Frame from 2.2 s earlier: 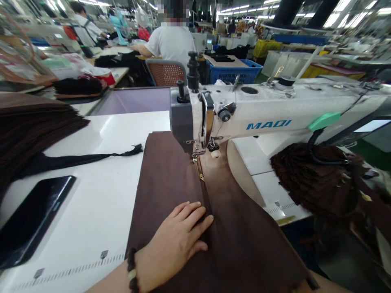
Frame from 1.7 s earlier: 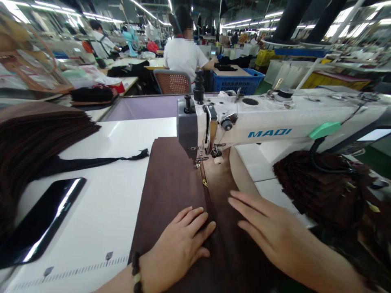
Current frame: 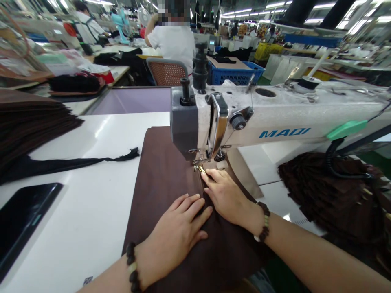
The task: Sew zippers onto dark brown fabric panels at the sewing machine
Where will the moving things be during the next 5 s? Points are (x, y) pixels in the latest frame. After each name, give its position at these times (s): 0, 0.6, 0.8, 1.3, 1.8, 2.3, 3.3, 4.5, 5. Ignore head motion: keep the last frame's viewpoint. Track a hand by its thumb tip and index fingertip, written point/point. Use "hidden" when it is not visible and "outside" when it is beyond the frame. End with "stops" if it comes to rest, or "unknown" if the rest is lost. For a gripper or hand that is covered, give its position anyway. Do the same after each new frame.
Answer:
dark brown fabric panel with zipper: (202, 203) (200, 195) (200, 195) (199, 194) (198, 194) (194, 179) (193, 176) (193, 177) (191, 179)
left hand: (207, 233)/(212, 210) (203, 222)/(209, 204) (204, 222)/(207, 207) (205, 227)/(210, 204) (207, 225)/(209, 203) (203, 208)/(207, 192) (202, 203)/(205, 185) (208, 243)/(203, 202) (197, 230)/(196, 230)
right hand: (207, 188)/(201, 175) (206, 180)/(199, 169) (205, 181)/(199, 169) (206, 181)/(199, 170) (205, 181)/(200, 170) (204, 172)/(204, 173) (204, 169)/(203, 173) (208, 175)/(204, 174) (212, 174)/(201, 180)

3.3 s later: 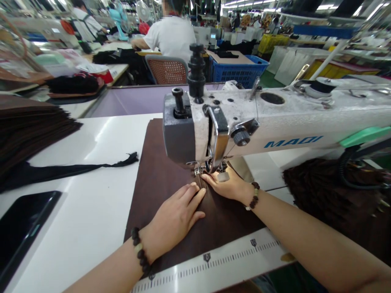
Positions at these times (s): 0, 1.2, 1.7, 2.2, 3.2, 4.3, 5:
left hand: (203, 212)/(206, 192) (209, 256)/(204, 211) (197, 242)/(197, 242) (192, 181)/(191, 182) (199, 210)/(202, 196) (200, 218)/(203, 195) (199, 217)/(201, 196)
right hand: (205, 175)/(204, 178) (209, 182)/(205, 180) (213, 181)/(202, 187) unknown

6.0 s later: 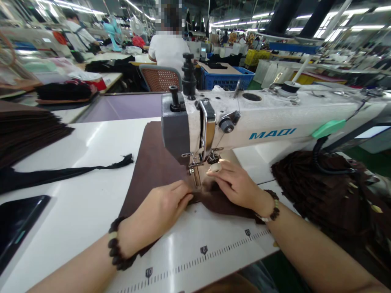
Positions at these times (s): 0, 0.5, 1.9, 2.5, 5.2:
dark brown fabric panel with zipper: (186, 177) (187, 176) (187, 173) (187, 172) (194, 186)
left hand: (191, 194)/(191, 199) (182, 172)/(184, 181) (190, 182)/(185, 174) (189, 182)/(186, 173) (193, 207)/(200, 192)
right hand: (218, 180)/(207, 178) (216, 182)/(210, 172) (203, 182)/(204, 171) (201, 183)/(203, 171) unknown

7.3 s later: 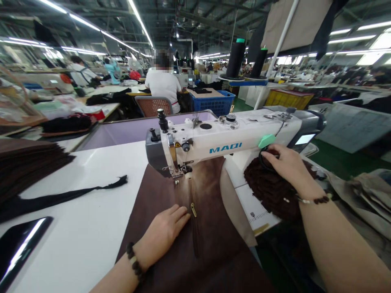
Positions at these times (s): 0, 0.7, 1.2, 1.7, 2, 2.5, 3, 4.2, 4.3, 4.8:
dark brown fabric panel with zipper: (191, 226) (189, 211) (190, 211) (191, 211) (188, 221) (189, 227) (190, 227) (189, 230) stops
pink thread snips on coiled cord: hidden hidden hidden (299, 163) (304, 164) (212, 197) (214, 208) (202, 215) (202, 220) (200, 225)
right hand: (264, 152)/(267, 150) (277, 147)/(275, 148) (294, 155)/(286, 155) (290, 159)/(291, 160) (302, 166)/(304, 161) (229, 214)/(226, 210) (217, 207)/(215, 211) (210, 215)/(194, 207) (205, 222)/(193, 208) (198, 230)/(203, 222)

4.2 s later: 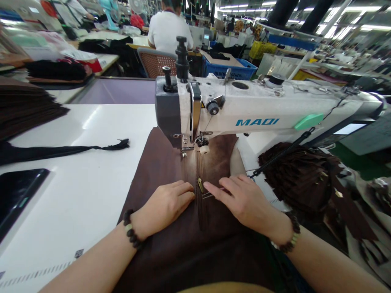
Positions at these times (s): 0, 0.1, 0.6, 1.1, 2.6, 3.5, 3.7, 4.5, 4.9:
pink thread snips on coiled cord: (214, 194) (212, 197) (208, 202) (208, 201) (202, 196) (202, 198) (201, 199) (200, 186) (199, 181)
left hand: (194, 199)/(193, 201) (193, 199)/(193, 201) (195, 201)/(194, 201) (191, 198)/(194, 198) (195, 214)/(191, 220) (192, 216)/(192, 224) (193, 214)/(191, 222) (190, 217)/(191, 227) (190, 218)/(191, 227)
right hand: (223, 194)/(206, 184) (215, 200)/(203, 185) (205, 206)/(211, 199) (206, 203)/(212, 199) (202, 201)/(205, 192) (200, 203)/(204, 194) (200, 204)/(204, 193) (200, 190)/(206, 185) (200, 186)/(204, 179)

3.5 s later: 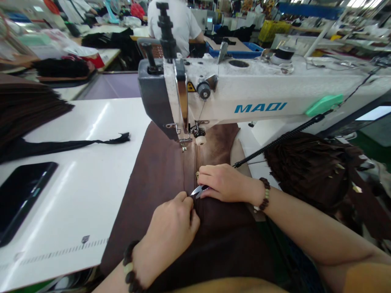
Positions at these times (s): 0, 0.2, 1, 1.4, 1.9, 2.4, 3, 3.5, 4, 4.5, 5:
dark brown fabric panel with zipper: (194, 203) (194, 202) (193, 197) (192, 196) (192, 196) (194, 196) (192, 194) stops
pink thread snips on coiled cord: (201, 190) (200, 192) (200, 178) (199, 173) (199, 174) (200, 174) (199, 174) (199, 169) (199, 165) (197, 166) (201, 165)
left hand: (191, 208)/(191, 216) (191, 206)/(190, 214) (190, 209)/(190, 218) (190, 210)/(190, 218) (194, 197)/(189, 206) (191, 185)/(187, 194) (187, 187)/(186, 196) stops
right hand: (199, 196)/(204, 186) (198, 197)/(204, 186) (199, 182)/(206, 177) (199, 179)/(203, 172) (199, 177)/(203, 172) (200, 177)/(203, 171) (198, 178)/(203, 171) (197, 174)/(203, 169) (198, 168)/(204, 164) stops

